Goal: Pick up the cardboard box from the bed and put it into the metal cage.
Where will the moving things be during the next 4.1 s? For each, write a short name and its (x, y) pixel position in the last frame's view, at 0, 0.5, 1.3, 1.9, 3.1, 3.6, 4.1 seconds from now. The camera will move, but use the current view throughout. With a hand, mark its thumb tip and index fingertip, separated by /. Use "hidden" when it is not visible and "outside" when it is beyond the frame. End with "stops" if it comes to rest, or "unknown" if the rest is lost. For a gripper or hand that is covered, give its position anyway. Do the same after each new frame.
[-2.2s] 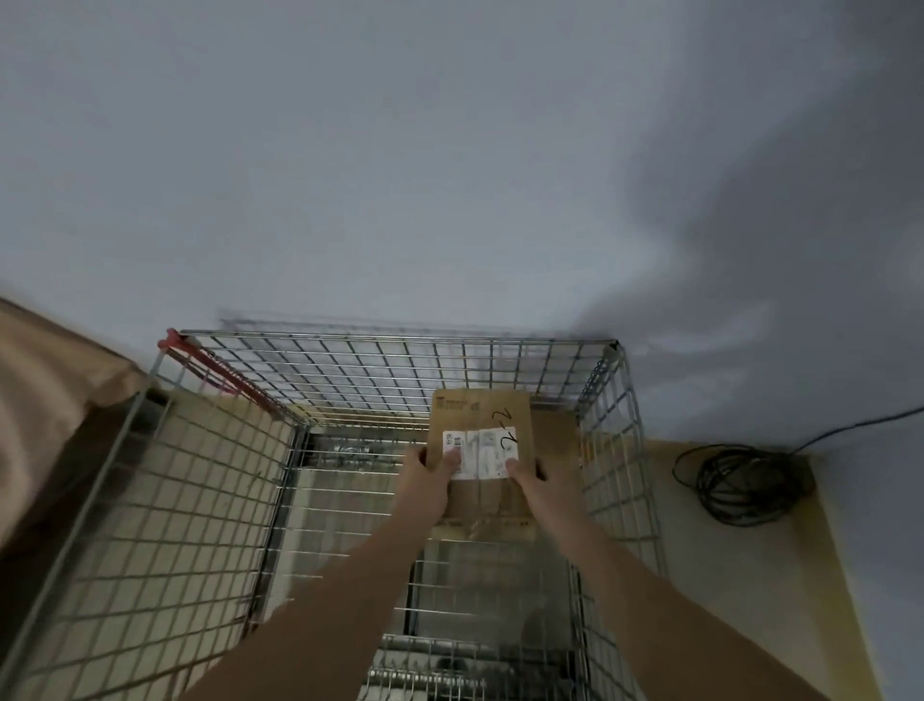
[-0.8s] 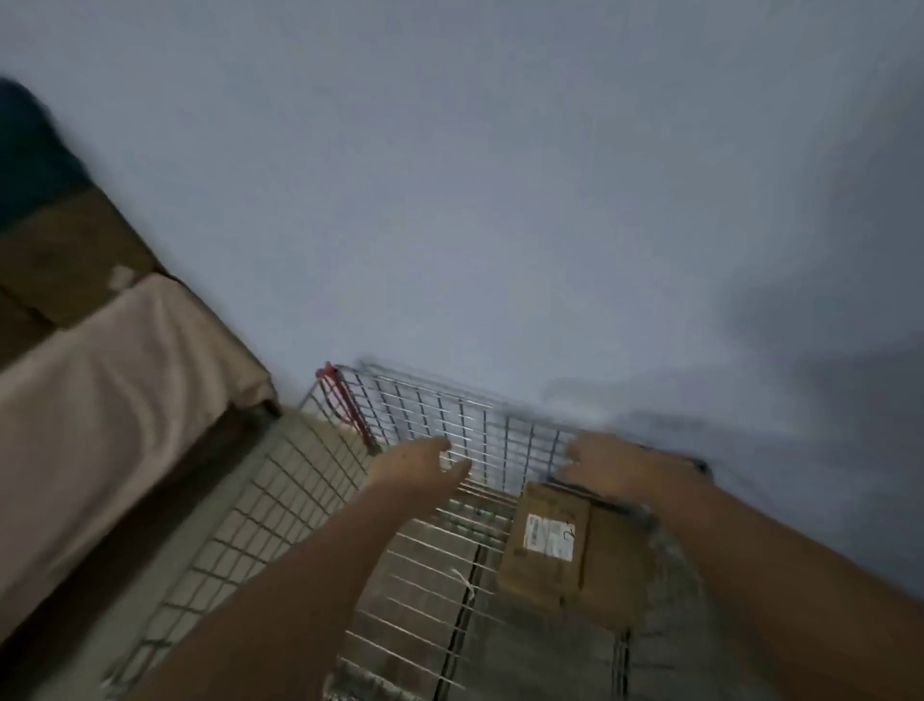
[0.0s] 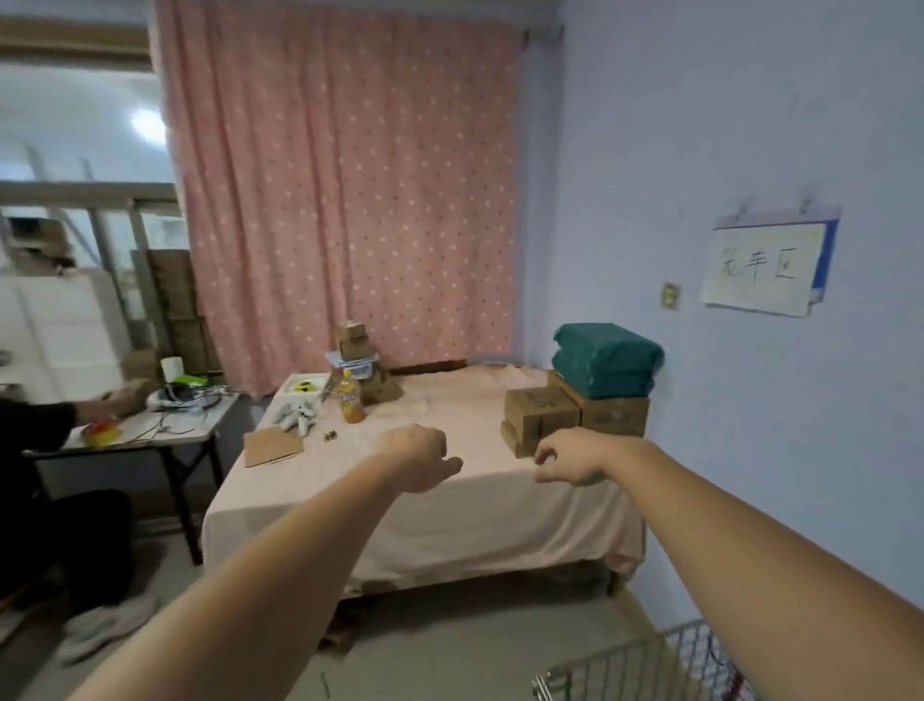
cardboard box with green logo: (540, 412) (540, 412) (540, 412) (540, 412) (544, 422) (533, 383) (555, 376)
left hand: (460, 459)/(439, 451) (415, 423)/(401, 421) (441, 377)/(433, 377) (500, 367)/(494, 371) (526, 397)/(509, 411) (517, 350)/(514, 366) (535, 338)/(537, 358)
right hand: (531, 475)/(535, 465) (481, 429)/(491, 429) (489, 385)/(496, 389) (537, 381)/(544, 384) (556, 401)/(574, 405) (547, 358)/(555, 366) (568, 350)/(568, 369)

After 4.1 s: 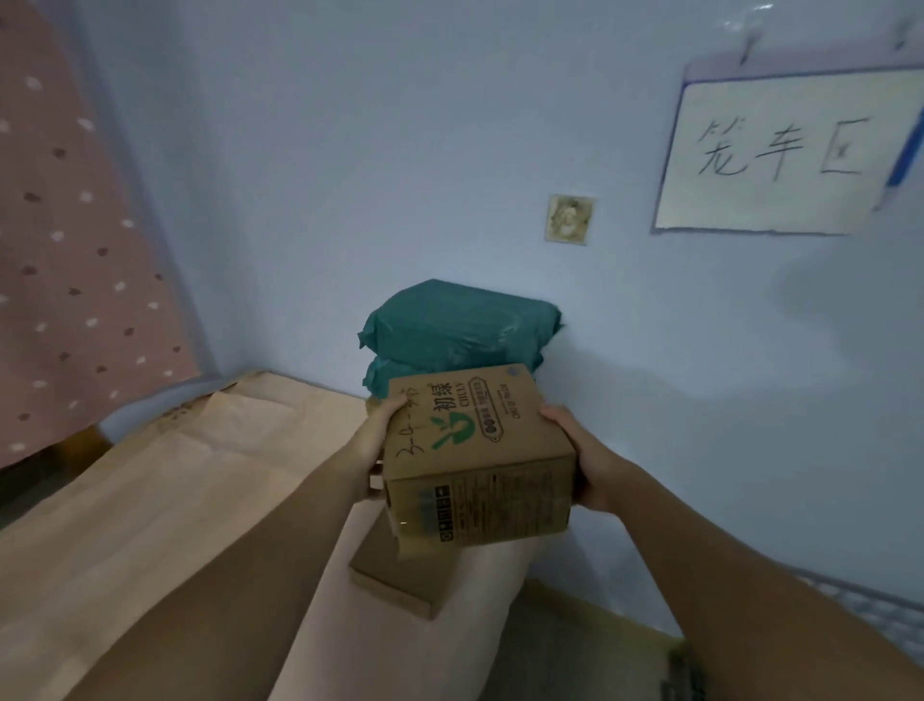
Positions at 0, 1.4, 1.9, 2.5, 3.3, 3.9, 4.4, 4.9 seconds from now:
cardboard box with green logo: (475, 451) hidden outside outside outside outside outside outside
left hand: (408, 395)/(419, 432) outside outside outside outside outside outside outside

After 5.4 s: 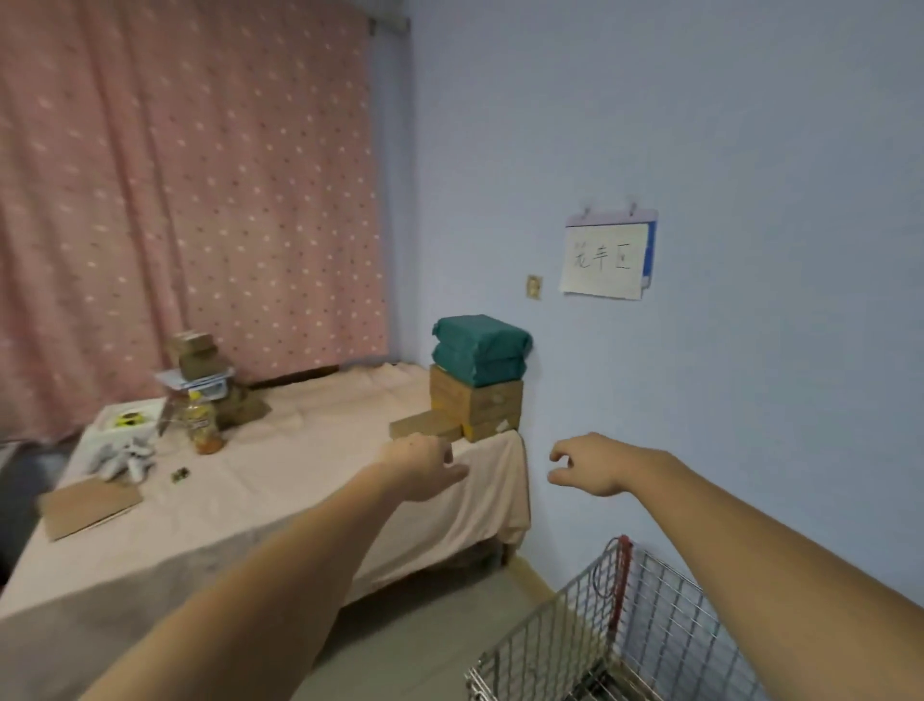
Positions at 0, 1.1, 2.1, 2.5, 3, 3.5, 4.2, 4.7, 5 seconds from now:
flat plain cardboard box: (423, 426) (423, 426) (423, 426) (423, 423) (418, 420) (411, 368) (475, 382) (549, 559) outside
left hand: (468, 466)/(445, 462) (346, 384)/(334, 388) (405, 391)/(394, 399) (411, 426)/(398, 441) (397, 424)/(399, 431) (386, 358)/(386, 371) (471, 357)/(475, 374) (562, 477)/(572, 513) (644, 572)/(659, 606)
right hand: (547, 473)/(553, 460) (403, 385)/(410, 380) (436, 392)/(442, 394) (436, 418)/(441, 414) (433, 413)/(439, 413) (429, 360)/(436, 370) (497, 377)/(506, 392) (572, 580)/(589, 625) outside

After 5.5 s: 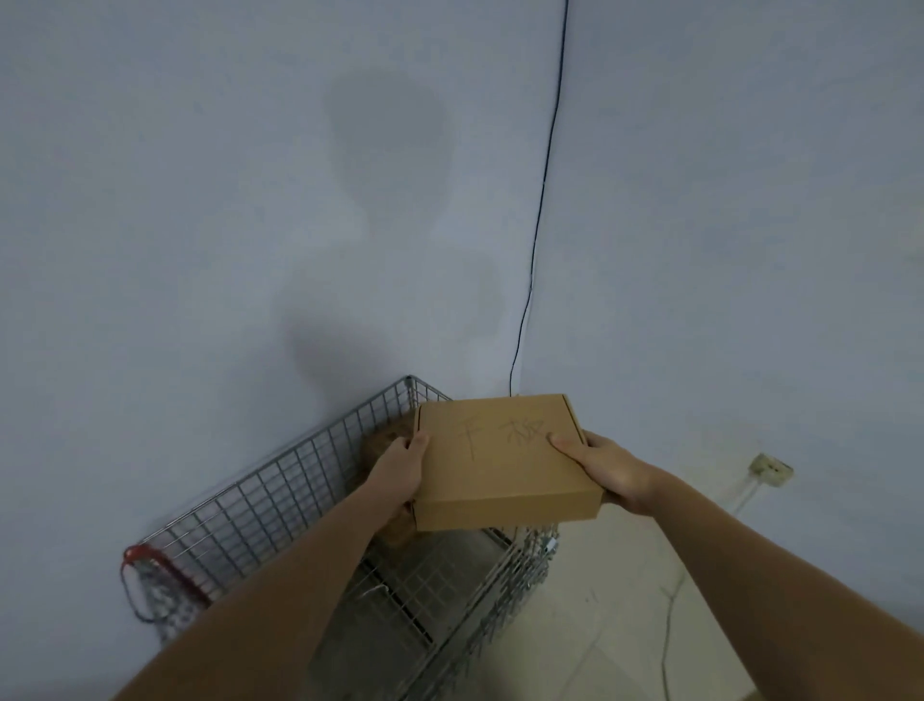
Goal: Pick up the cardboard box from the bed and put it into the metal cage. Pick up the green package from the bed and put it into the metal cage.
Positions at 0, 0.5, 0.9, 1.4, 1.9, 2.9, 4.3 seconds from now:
flat plain cardboard box: (502, 458) (473, 392) (420, 384) (397, 409) (402, 428) (415, 378) hidden
left hand: (422, 428)/(412, 441) (405, 384)/(401, 409) (364, 392)/(363, 409) (376, 426)/(360, 438) (389, 447)/(377, 462) (332, 352)/(313, 361) unknown
right hand: (549, 431)/(546, 436) (504, 362)/(514, 368) (450, 369)/(454, 365) (426, 404)/(430, 398) (429, 429)/(428, 420) (392, 317)/(391, 314) outside

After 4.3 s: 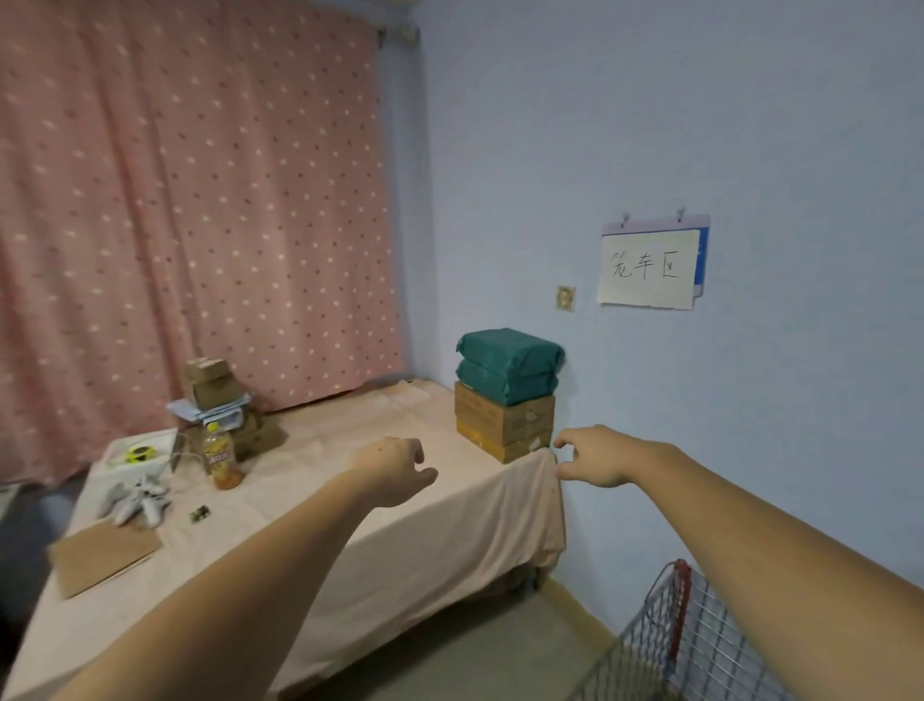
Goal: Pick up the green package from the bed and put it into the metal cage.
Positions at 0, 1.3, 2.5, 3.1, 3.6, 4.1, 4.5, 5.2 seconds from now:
green plastic package: (510, 351) (510, 351) (509, 354) (509, 351) (504, 344) (526, 357) (571, 384) (649, 553)
left hand: (436, 468)/(417, 459) (442, 375)/(433, 377) (479, 329)/(468, 341) (476, 324)/(477, 337) (470, 322)/(471, 331) (491, 328)/(496, 348) (528, 347)/(536, 364) (602, 452)/(617, 479)
right hand: (552, 470)/(557, 442) (495, 383)/(505, 382) (522, 343)/(542, 364) (525, 340)/(531, 355) (524, 334)/(527, 344) (547, 341)/(554, 359) (589, 365)/(593, 388) (649, 568)/(652, 591)

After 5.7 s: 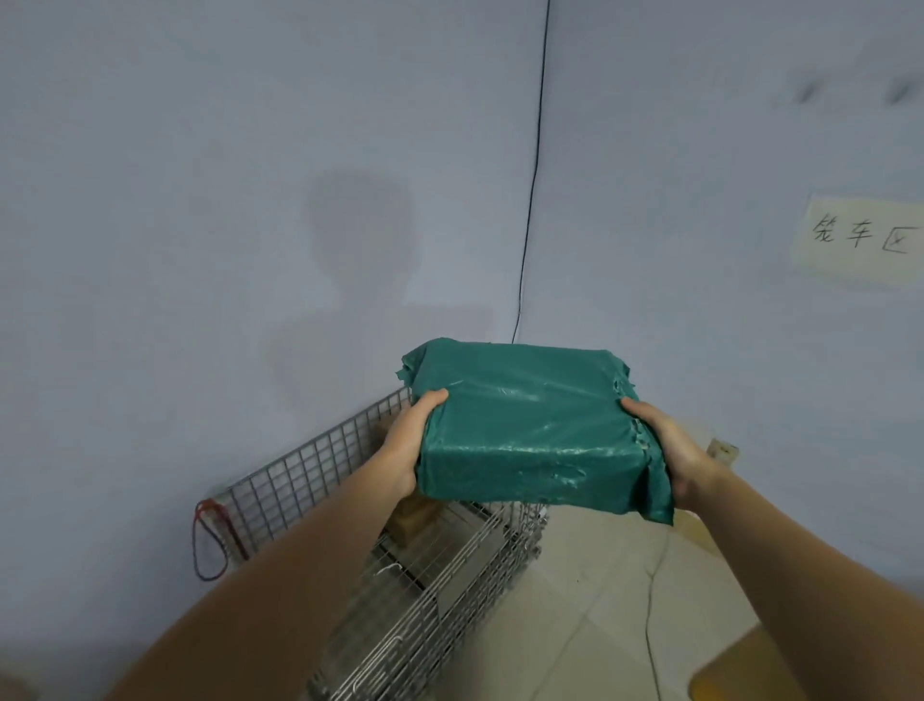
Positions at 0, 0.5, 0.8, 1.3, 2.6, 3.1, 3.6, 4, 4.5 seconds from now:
green plastic package: (533, 426) (593, 375) (588, 352) (505, 358) (459, 527) (453, 531) (451, 445) (451, 445) hidden
left hand: (450, 392)/(454, 403) (529, 353)/(530, 366) (535, 340)/(524, 358) (466, 369)/(454, 389) (438, 528)/(432, 548) (444, 541)/(427, 552) (394, 433)/(374, 434) (371, 340)/(339, 340) (375, 392)/(324, 418)
right hand: (615, 407)/(592, 427) (653, 361)/(636, 381) (635, 339)/(621, 356) (531, 347)/(527, 363) (475, 502)/(479, 503) (474, 518)/(465, 515) (439, 409)/(437, 411) (407, 315)/(391, 310) (384, 330)/(346, 329)

